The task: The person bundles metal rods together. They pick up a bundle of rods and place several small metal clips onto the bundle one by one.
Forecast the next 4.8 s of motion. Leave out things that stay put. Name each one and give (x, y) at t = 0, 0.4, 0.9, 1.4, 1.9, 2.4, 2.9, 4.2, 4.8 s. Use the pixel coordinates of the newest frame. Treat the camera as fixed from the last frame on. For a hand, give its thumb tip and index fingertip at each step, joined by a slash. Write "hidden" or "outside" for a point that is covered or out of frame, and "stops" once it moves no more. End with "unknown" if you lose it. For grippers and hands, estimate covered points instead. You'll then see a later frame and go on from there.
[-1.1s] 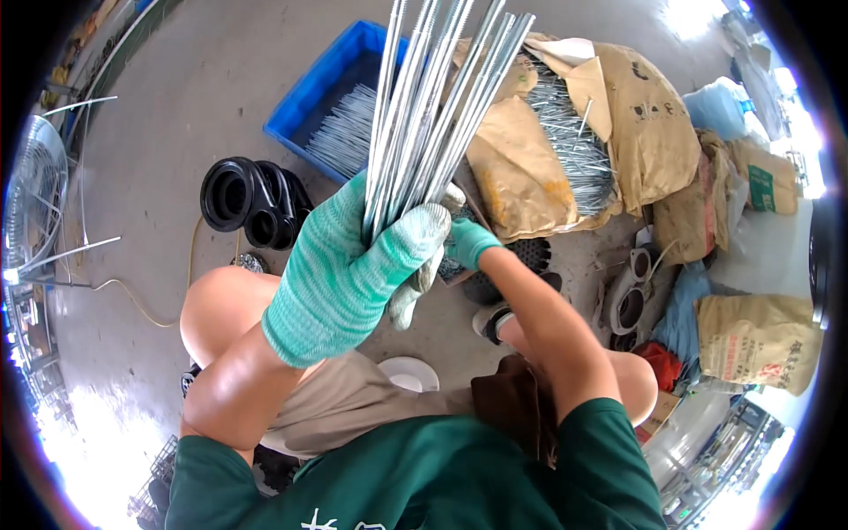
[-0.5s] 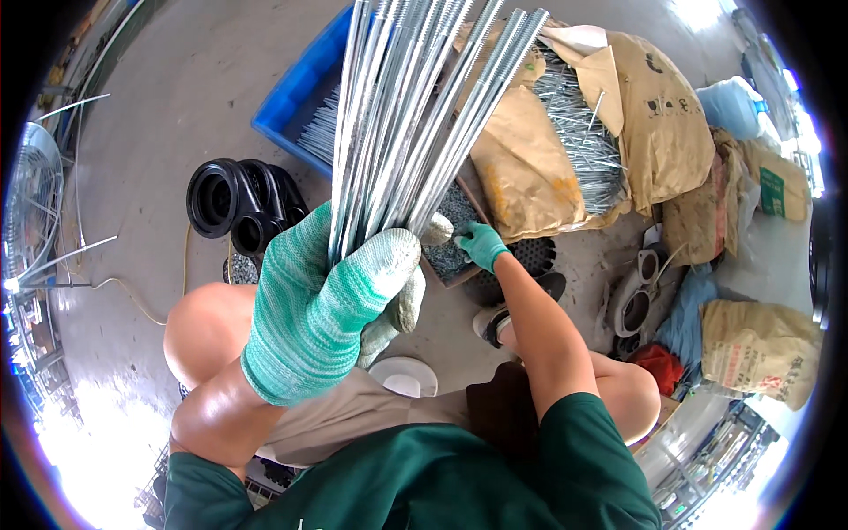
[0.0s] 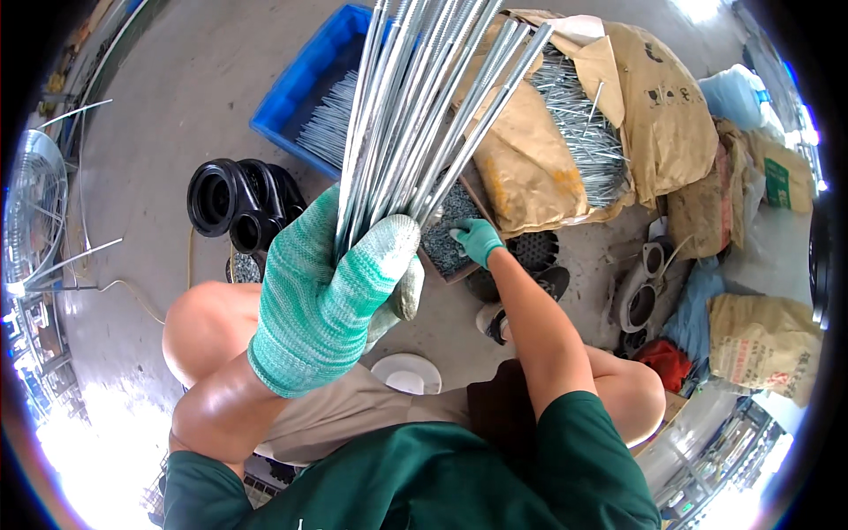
bundle of metal rods: (408, 122) (444, 134) (455, 217) (455, 238) (448, 245) (456, 250) (456, 258) (463, 267) (455, 276)
handful of small metal clips: hidden hidden (569, 300) (639, 322) hidden hidden hidden hidden hidden
left hand: (405, 208)/(421, 207) (408, 245)/(428, 234) (429, 332)/(441, 295) (445, 328)/(434, 297) (436, 316)/(425, 291) (441, 336)/(441, 308) (442, 350)/(441, 315) (433, 349)/(438, 329) (437, 353)/(442, 332)
right hand: (454, 232)/(450, 227) (482, 218)/(475, 217) (572, 268)/(561, 258) (659, 274)/(649, 259) (631, 284)/(612, 263) (673, 293)/(637, 257) (657, 332)/(619, 298) (657, 341)/(622, 309) (646, 342)/(612, 308)

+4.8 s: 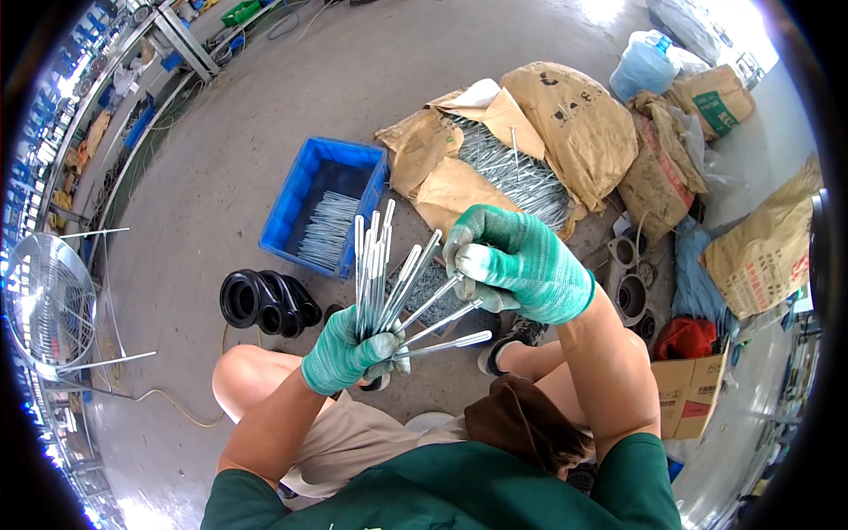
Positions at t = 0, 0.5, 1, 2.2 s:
handful of small metal clips: hidden (491, 272) (485, 266) (500, 245)
right hand: (465, 254)/(452, 253) (466, 234)/(452, 241) (474, 228)/(453, 246) (481, 256)/(456, 247)

